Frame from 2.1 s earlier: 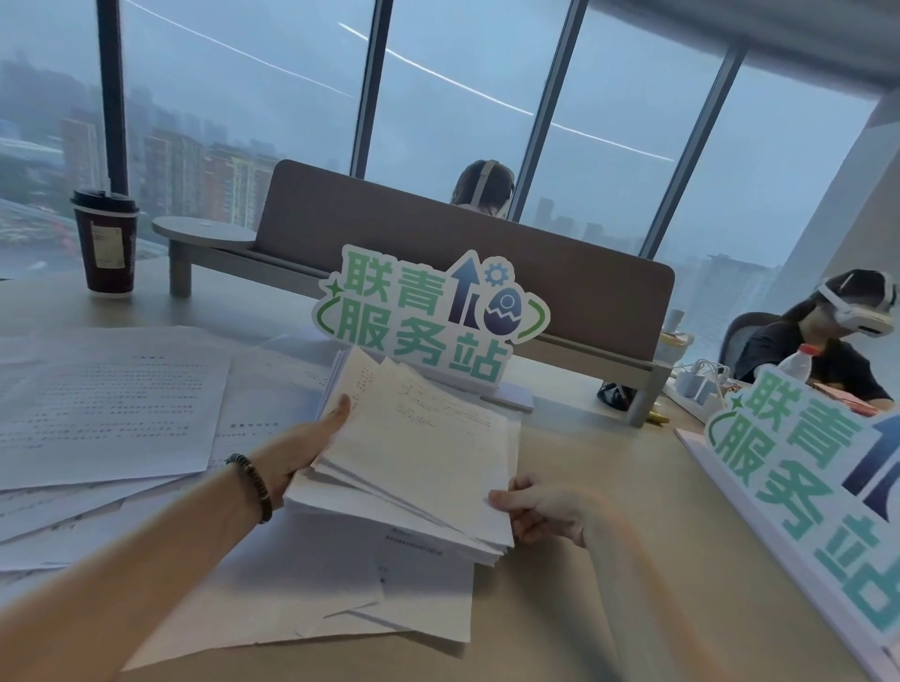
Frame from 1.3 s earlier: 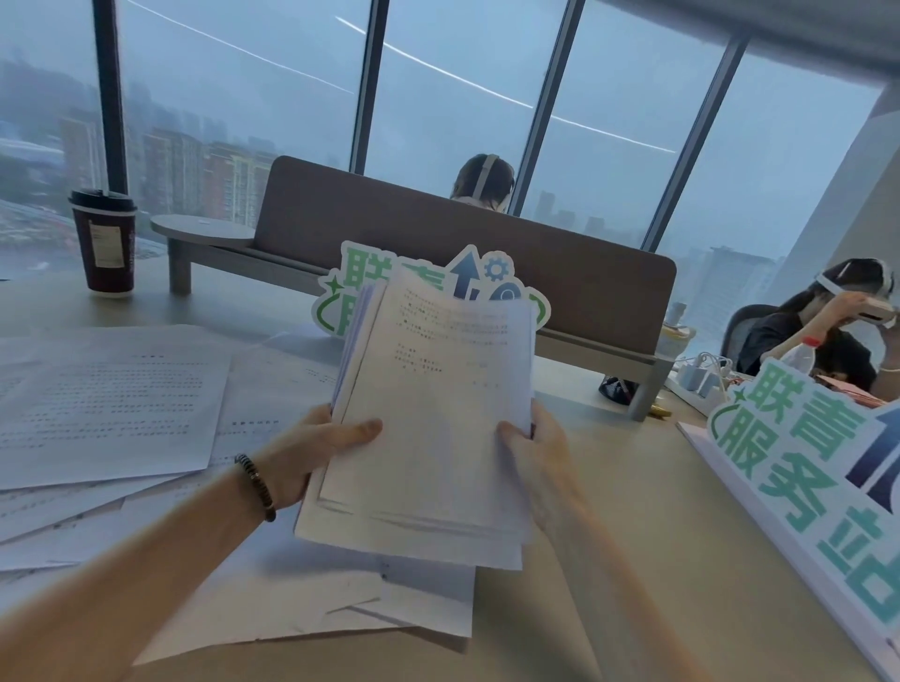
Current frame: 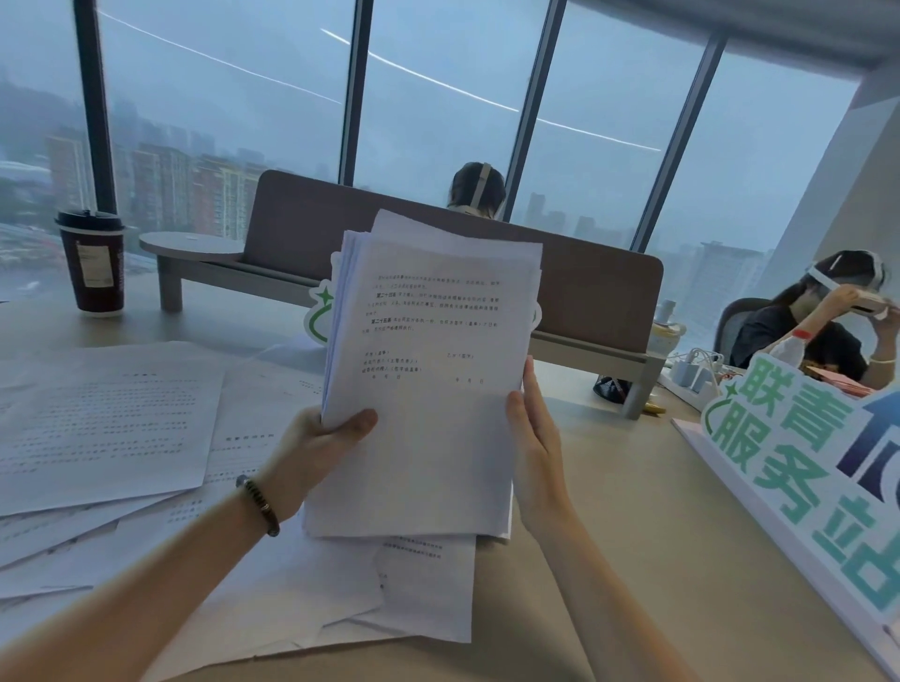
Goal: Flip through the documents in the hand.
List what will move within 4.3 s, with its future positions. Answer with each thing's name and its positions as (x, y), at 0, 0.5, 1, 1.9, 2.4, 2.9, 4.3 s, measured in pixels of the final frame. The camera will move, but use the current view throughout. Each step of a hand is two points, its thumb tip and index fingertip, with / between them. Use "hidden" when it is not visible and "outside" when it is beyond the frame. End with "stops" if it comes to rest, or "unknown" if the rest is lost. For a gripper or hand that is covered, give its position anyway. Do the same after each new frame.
thick stack of printed documents: (425, 387) (367, 446) (364, 445) (351, 443) (356, 441) (365, 442) (394, 468)
loose printed contract pages: hidden (471, 452) (465, 444) (464, 440) (493, 444) (505, 457) (531, 425)
left hand: (384, 412)/(381, 419) (324, 436)/(328, 446) (319, 436)/(319, 446) (306, 437)/(304, 446) (314, 432)/(317, 439) (320, 433)/(324, 445) (347, 457)/(353, 463)
right hand: (511, 392)/(521, 359) (503, 441)/(523, 444) (463, 462)/(474, 449) (454, 477)/(462, 465) (500, 481)/(509, 469) (520, 488)/(536, 486) (497, 355)/(511, 353)

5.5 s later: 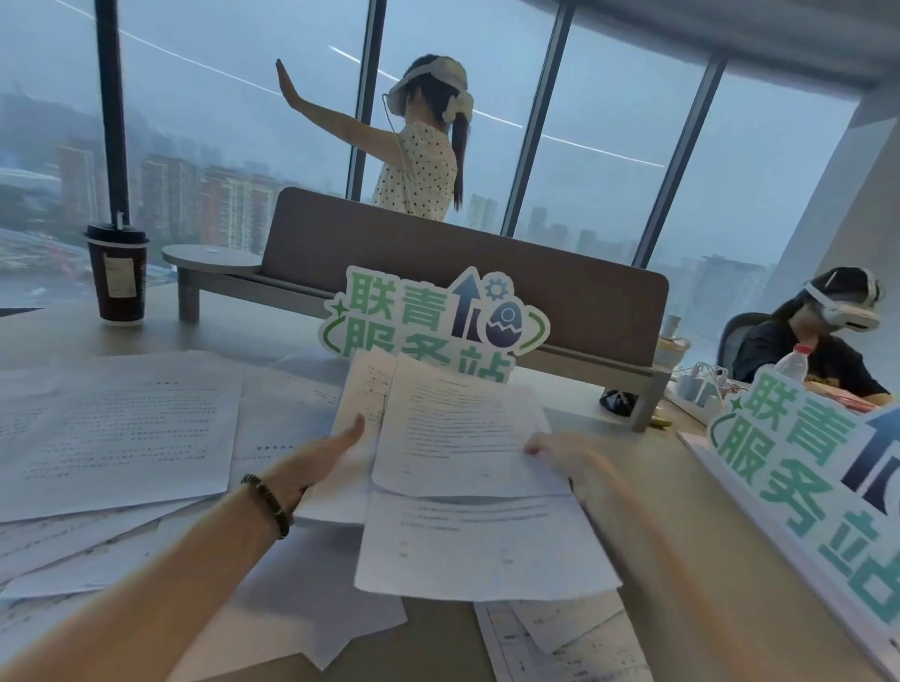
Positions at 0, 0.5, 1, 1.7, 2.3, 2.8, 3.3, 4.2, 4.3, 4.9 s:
thick stack of printed documents: (360, 443) (436, 460) (497, 350) (491, 393) (488, 395) (487, 408) (483, 403) (395, 483) (399, 483) (392, 446)
loose printed forms and text pages: (562, 636) (562, 636) (562, 636) (562, 636) (562, 636) (562, 636) (562, 636) (551, 544) (548, 548) (558, 519)
left hand: (374, 414)/(385, 435) (390, 452)/(400, 446) (425, 394)/(437, 377) (445, 405)/(445, 389) (439, 406)/(438, 388) (445, 411)/(447, 400) (438, 392)/(442, 397) (364, 460)/(362, 469) (366, 458)/(365, 467) (351, 422)/(357, 431)
right hand: (522, 451)/(521, 456) (485, 461)/(495, 448) (550, 386)/(575, 353) (576, 332)/(648, 279) (569, 295)/(582, 245) (562, 333)/(616, 300) (528, 379)/(553, 367) (549, 490)/(571, 482) (551, 494)/(571, 488) (568, 485)/(572, 462)

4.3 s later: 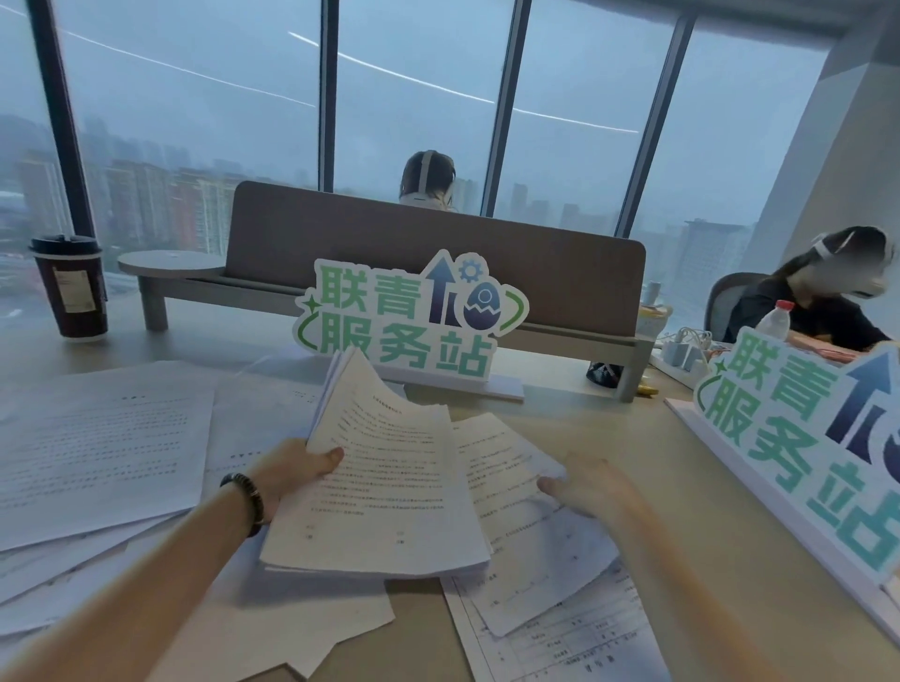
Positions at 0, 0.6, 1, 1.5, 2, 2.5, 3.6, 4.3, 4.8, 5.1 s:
thick stack of printed documents: (382, 478) (371, 442) (270, 425) (275, 457) (343, 463) (373, 461) (365, 461) (365, 462) (368, 475) (388, 467)
loose printed forms and text pages: (532, 532) (538, 503) (464, 476) (415, 479) (490, 489) (524, 484) (507, 473) (515, 360) (480, 371) (467, 375)
left hand: (346, 456)/(346, 465) (324, 421)/(332, 429) (223, 419)/(234, 423) (226, 445)/(232, 448) (304, 455)/(302, 460) (334, 446)/(340, 448) (328, 444)/(333, 446) (335, 436)/(342, 437) (345, 432)/(351, 439) unknown
right hand: (538, 475)/(559, 466) (554, 463)/(557, 440) (488, 455)/(494, 447) (418, 471)/(433, 449) (507, 473)/(511, 466) (536, 474)/(550, 456) (514, 454)/(521, 448) (542, 291)/(523, 301) unknown

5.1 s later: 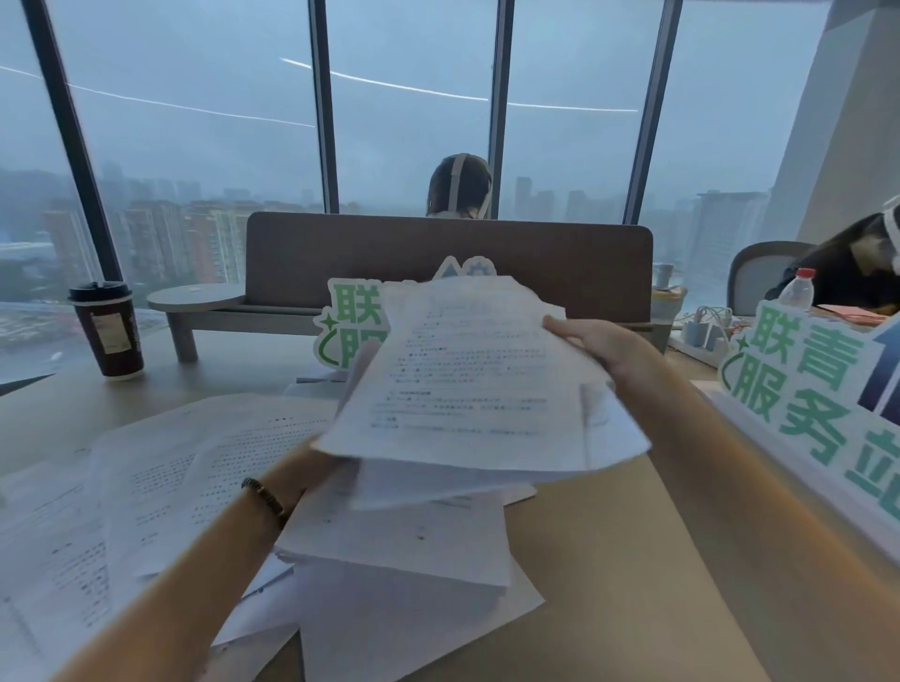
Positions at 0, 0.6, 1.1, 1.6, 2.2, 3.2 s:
thick stack of printed documents: (415, 473) (453, 454) (459, 452) (461, 422) (458, 391) (451, 392)
right hand: (537, 328)/(524, 344) (535, 395)/(522, 415) (529, 420)/(528, 424) (524, 407)/(521, 384) (506, 390)/(521, 367) (508, 400)/(517, 396)

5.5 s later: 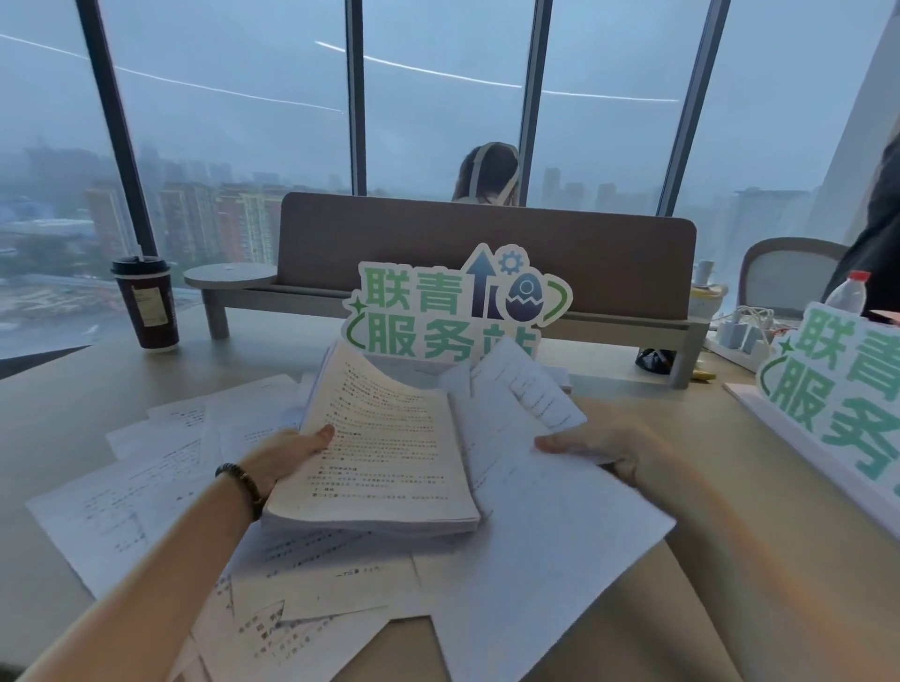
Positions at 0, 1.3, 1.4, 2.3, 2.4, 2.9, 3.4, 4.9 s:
thick stack of printed documents: (380, 450) (324, 441) (322, 426) (497, 359) (503, 358) (507, 385) (503, 395) (374, 458)
loose sparsely printed sheets: (541, 506) (441, 474) (422, 474) hidden hidden hidden hidden hidden
loose white text pages: hidden hidden hidden (306, 459) (306, 459) (306, 459) (306, 459) (467, 427)
left hand: (335, 432)/(336, 451) (345, 424)/(343, 441) (358, 429)/(356, 439) (436, 353)/(447, 361) (437, 352)/(452, 357) (437, 375)/(453, 370) (455, 404)/(460, 392) (333, 428)/(333, 448)
right hand: (526, 458)/(530, 426) (462, 438)/(474, 437) (462, 432)/(465, 438) (571, 357)/(595, 325) (580, 354)/(604, 326) (584, 337)/(652, 282) (575, 372)/(582, 343) (464, 464)/(484, 455)

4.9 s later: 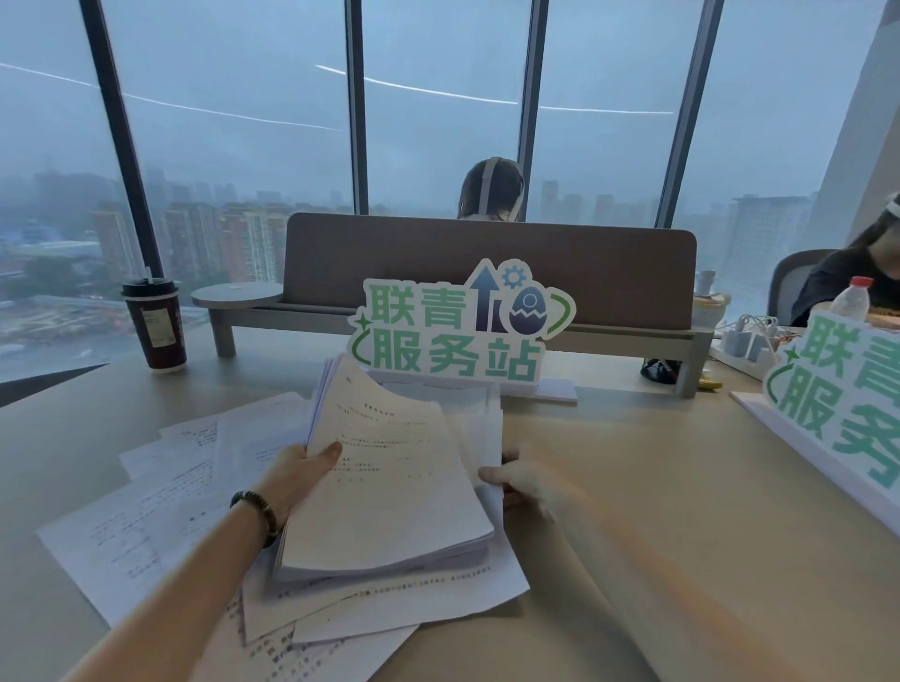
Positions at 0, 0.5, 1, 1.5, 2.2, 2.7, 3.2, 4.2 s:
thick stack of printed documents: (382, 475) (381, 476) (407, 484) (410, 487) (404, 482) (449, 496) (462, 524) (500, 369)
loose white text pages: (475, 443) (507, 475) (525, 471) (517, 459) (528, 467) (604, 431) (554, 394) hidden
left hand: (341, 446)/(341, 466) (342, 444)/(344, 465) (366, 450)/(370, 469) (371, 448)/(375, 466) (362, 451)/(361, 465) (418, 455)/(416, 472) (416, 456)/(417, 473) (444, 385)/(449, 380)
right hand: (473, 480)/(492, 470) (522, 467)/(525, 471) (494, 464)/(513, 453) (485, 490)/(504, 440) (533, 475)/(541, 465) (583, 395)/(589, 394) (576, 335)/(575, 330) (575, 386)/(574, 374)

